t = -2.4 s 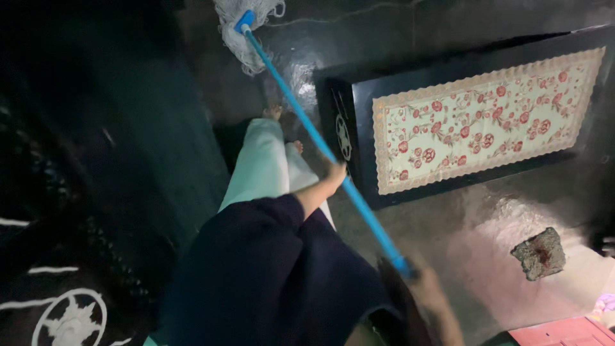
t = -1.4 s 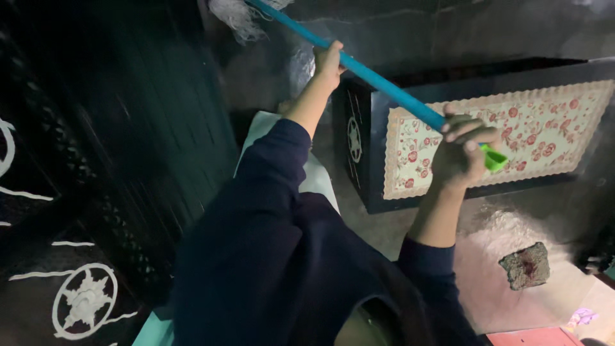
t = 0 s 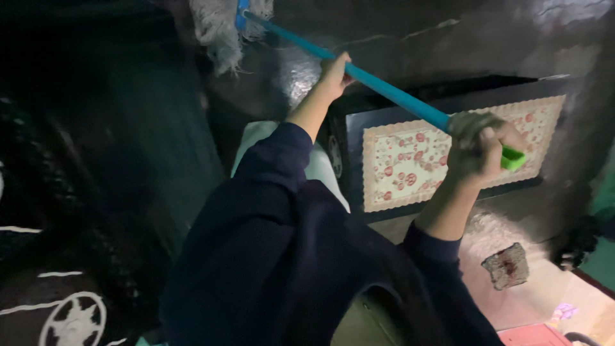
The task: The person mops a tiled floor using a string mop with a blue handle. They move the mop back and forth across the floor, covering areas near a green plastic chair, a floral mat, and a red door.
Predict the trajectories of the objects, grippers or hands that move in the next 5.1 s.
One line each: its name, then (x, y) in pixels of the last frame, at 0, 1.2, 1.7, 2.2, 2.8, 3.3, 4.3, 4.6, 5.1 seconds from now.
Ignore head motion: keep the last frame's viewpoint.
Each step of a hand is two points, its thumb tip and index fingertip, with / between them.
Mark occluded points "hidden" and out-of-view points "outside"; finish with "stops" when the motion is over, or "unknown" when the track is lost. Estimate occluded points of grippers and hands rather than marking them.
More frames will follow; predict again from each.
string mop with blue handle: (354, 72) (387, 23) (404, 35) (455, 34) (367, 66) (477, 88) (316, 129) (334, 122) (309, 81)
left hand: (351, 56)/(349, 59) (355, 9)/(353, 11) (392, 21)/(385, 26) (450, 29)/(433, 35) (349, 54)/(346, 50) (473, 82)/(464, 81) (353, 125)/(352, 126) (375, 134)/(373, 127) (305, 70)/(301, 70)
right hand: (488, 132)/(481, 146) outside/(546, 9) (597, 20)/(584, 33) outside/(614, 70) (503, 85)/(501, 97) outside (460, 201)/(461, 204) (494, 193)/(487, 196) (401, 93)/(399, 97)

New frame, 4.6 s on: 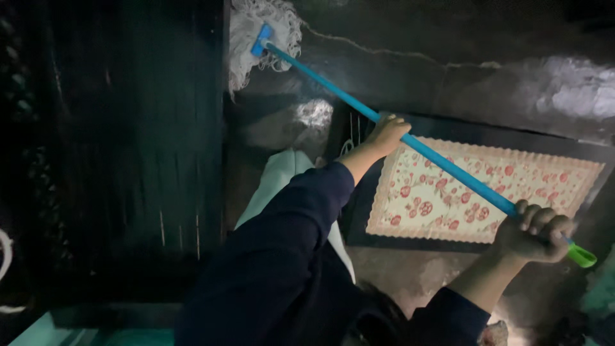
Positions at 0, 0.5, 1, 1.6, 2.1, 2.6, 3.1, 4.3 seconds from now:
string mop with blue handle: (365, 111) (346, 66) (364, 78) (332, 55) (315, 56) (426, 97) (350, 58) (438, 103)
left hand: (404, 141)/(404, 132) (341, 60)/(337, 57) (354, 71)/(355, 74) (366, 72)/(368, 66) (301, 58)/(299, 52) (478, 122)/(480, 114) (340, 61)/(340, 56) (488, 128)/(492, 118)
right hand: (556, 231)/(543, 235) (450, 98)/(445, 103) (471, 114)/(465, 120) (484, 104)/(475, 109) (407, 70)/(403, 75) (606, 159)/(595, 161) (455, 80)/(448, 81) outside

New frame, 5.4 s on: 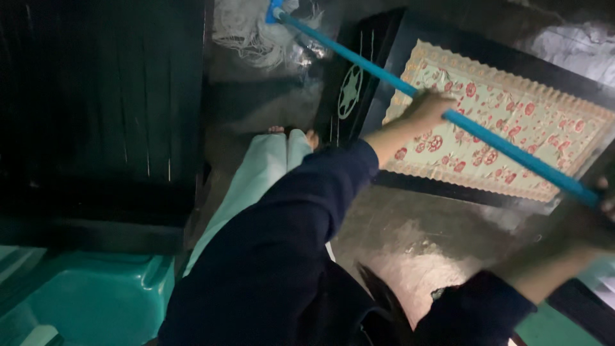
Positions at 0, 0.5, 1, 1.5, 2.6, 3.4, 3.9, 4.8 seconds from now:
string mop with blue handle: (404, 87) (350, 109) (381, 204) (331, 167) (346, 210) (293, 191) (340, 234) (334, 230)
left hand: (450, 118)/(457, 110) (349, 87)/(332, 89) (417, 221)/(406, 215) (331, 152)/(324, 148) (382, 254)/(382, 250) (287, 182)/(288, 182) (385, 272)/(384, 267) (364, 243)/(359, 243)
right hand: outside/(614, 213) (464, 188)/(460, 188) outside (399, 238)/(395, 236) outside (367, 220)/(366, 223) outside outside

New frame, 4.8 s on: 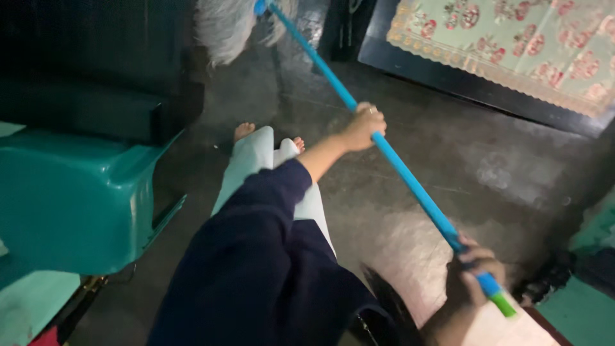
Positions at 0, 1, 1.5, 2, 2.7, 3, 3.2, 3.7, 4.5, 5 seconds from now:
string mop with blue handle: (348, 100) (294, 154) (310, 110) (308, 189) (277, 292) (266, 245) (239, 192) (235, 312) (214, 263) (228, 309)
left hand: (382, 138)/(376, 137) (322, 193)/(310, 188) (318, 98)/(321, 84) (310, 163)/(313, 159) (283, 293)/(285, 291) (273, 207)/(270, 204) (255, 160)/(254, 156) (256, 273)/(247, 267) (235, 214)/(231, 209) (242, 274)/(239, 269)
right hand: (465, 279)/(470, 275) outside (281, 220)/(285, 235) (293, 289)/(298, 291) outside outside (225, 296)/(233, 295) outside outside outside

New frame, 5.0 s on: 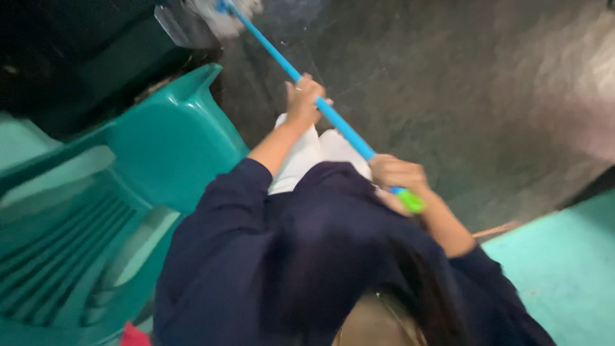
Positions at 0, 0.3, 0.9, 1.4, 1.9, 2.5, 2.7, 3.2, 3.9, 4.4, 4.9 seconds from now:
string mop with blue handle: (323, 107) (342, 99) (426, 17) outside outside (379, 92) (397, 71) (397, 68) (369, 68) (307, 89) (395, 45)
left hand: (329, 103)/(321, 97) (364, 122)/(366, 117) (394, 29)/(390, 25) outside outside (357, 92)/(353, 95) (416, 61)/(415, 62) (378, 63)/(378, 64) (362, 58)/(359, 63) (294, 83)/(285, 85) (453, 27)/(449, 24)
right hand: (378, 191)/(387, 193) (480, 211)/(476, 212) (557, 50)/(559, 63) outside outside (498, 80)/(502, 79) outside/(612, 51) (520, 54)/(514, 52) (489, 59)/(491, 54) (392, 69)/(391, 64) outside

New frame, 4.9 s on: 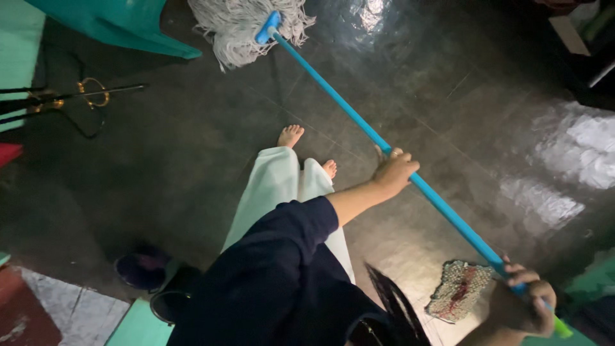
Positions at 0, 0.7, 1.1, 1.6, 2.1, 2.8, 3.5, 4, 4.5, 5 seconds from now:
string mop with blue handle: (370, 133) (253, 50) (310, 113) (250, 53) (380, 136) (382, 132) (533, 260) (490, 251) (304, 148) (430, 268)
left hand: (407, 175)/(409, 169) (252, 43)/(241, 36) (350, 136)/(341, 132) (248, 39)/(236, 27) (408, 167)/(407, 168) (368, 111)/(356, 106) (503, 270)/(495, 261) (465, 223)/(457, 218) (286, 123)/(283, 104) (417, 242)/(412, 239)
right hand: (537, 299)/(518, 295) (324, 114)/(326, 114) (454, 226)/(448, 224) (320, 120)/(321, 120) (519, 304)/(504, 297) (461, 276)/(451, 269) outside outside (362, 249)/(371, 248) outside

